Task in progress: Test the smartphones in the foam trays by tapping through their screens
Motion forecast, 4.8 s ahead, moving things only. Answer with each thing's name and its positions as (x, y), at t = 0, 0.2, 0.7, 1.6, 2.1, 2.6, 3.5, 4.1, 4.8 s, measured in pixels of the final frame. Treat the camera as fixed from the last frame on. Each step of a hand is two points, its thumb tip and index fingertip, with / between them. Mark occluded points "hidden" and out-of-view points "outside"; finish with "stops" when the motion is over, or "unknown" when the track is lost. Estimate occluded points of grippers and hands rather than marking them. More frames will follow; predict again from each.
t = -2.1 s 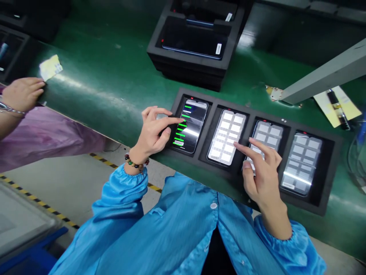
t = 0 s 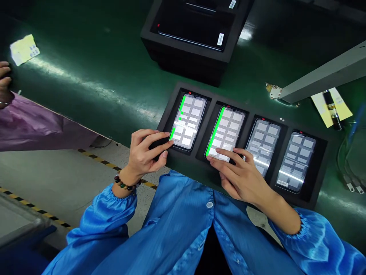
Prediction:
left hand: (165, 152)/(174, 144) (174, 155)/(184, 149) (180, 151)/(193, 145) (193, 113)/(208, 101) (195, 113)/(206, 103) (196, 112)/(204, 103) (180, 104)/(190, 99) (190, 109)/(202, 101) (169, 137)/(178, 127)
right hand: (224, 172)/(210, 165) (237, 176)/(224, 168) (241, 165)/(231, 157) (248, 134)/(243, 116) (224, 181)/(223, 159) (228, 168)/(226, 148) (232, 129)/(227, 115) (240, 130)/(237, 115) (230, 125)/(222, 111)

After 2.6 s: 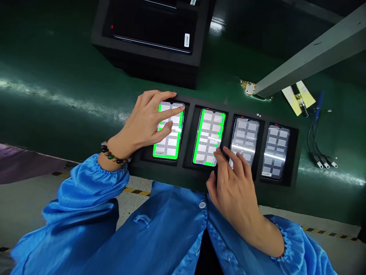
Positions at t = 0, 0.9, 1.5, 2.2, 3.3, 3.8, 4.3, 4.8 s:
left hand: (174, 122)/(183, 109) (156, 115)/(166, 107) (169, 119)/(180, 107) (151, 151)/(158, 139) (162, 137)/(169, 123) (157, 126)/(165, 115) (165, 122)/(172, 111) (174, 119)/(183, 109)
right hand: (215, 173)/(211, 154) (214, 133)/(207, 120) (222, 133)/(217, 118) (211, 129)/(202, 116) (228, 140)/(219, 127) (215, 137)/(204, 123) (229, 134)/(220, 120) (231, 132)/(222, 117)

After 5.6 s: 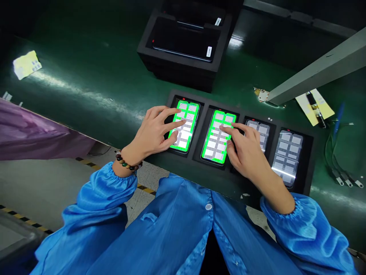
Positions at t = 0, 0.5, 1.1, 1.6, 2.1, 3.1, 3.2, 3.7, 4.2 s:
left hand: (177, 131)/(185, 124) (173, 149)/(182, 142) (166, 148)/(174, 141) (175, 149)/(182, 142) (168, 147)/(174, 140) (181, 153)/(190, 145) (181, 153)/(190, 144) (170, 142)/(176, 131) (181, 142)/(187, 131)
right hand: (231, 142)/(221, 129) (227, 159)/(216, 149) (222, 164)/(208, 152) (231, 168)/(218, 157) (234, 172)/(220, 162) (237, 161)/(225, 149) (235, 159)/(225, 147) (220, 154)/(209, 140) (233, 150)/(225, 138)

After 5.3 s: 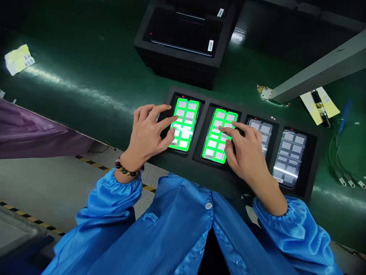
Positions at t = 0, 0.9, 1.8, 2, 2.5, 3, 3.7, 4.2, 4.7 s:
left hand: (174, 128)/(179, 120) (177, 128)/(185, 115) (250, 135)/(262, 125) (251, 136)/(260, 125) (245, 157)/(255, 146) (240, 178)/(247, 170) (251, 185)/(258, 180) (238, 179)/(248, 174) (246, 185)/(254, 180)
right hand: (229, 143)/(219, 130) (240, 152)/(230, 137) (303, 148)/(294, 134) (297, 146)/(289, 131) (290, 169)/(282, 154) (292, 193)/(282, 185) (303, 199)/(294, 187) (290, 194)/(279, 183) (313, 203)/(303, 190)

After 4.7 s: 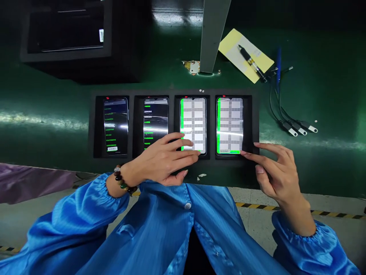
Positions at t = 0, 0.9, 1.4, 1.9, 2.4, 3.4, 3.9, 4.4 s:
left hand: (185, 168)/(196, 161) (191, 141)/(206, 125) (192, 119)/(205, 101) (174, 120)/(185, 100) (185, 119)/(193, 103) (185, 139)/(196, 121) (186, 168)/(196, 159) (186, 159)/(198, 147)
right hand: (257, 165)/(244, 156) (253, 139)/(243, 125) (251, 114)/(242, 100) (226, 115)/(216, 102) (252, 113)/(244, 100) (242, 136)/(229, 125) (249, 163)/(233, 155) (250, 154)/(236, 144)

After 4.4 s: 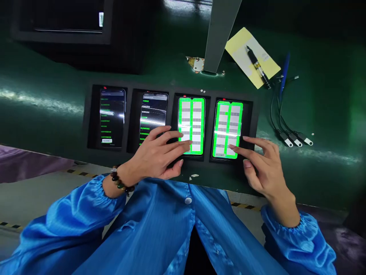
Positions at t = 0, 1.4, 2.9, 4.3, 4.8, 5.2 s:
left hand: (180, 159)/(193, 149) (176, 142)/(188, 131) (168, 144)/(178, 129) (172, 136)/(183, 122) (174, 130)/(186, 115) (185, 126)/(195, 115)
right hand: (244, 160)/(231, 150) (246, 141)/(232, 133) (250, 134)/(236, 125) (252, 135)/(240, 127) (241, 129)/(227, 117) (230, 126)/(218, 115)

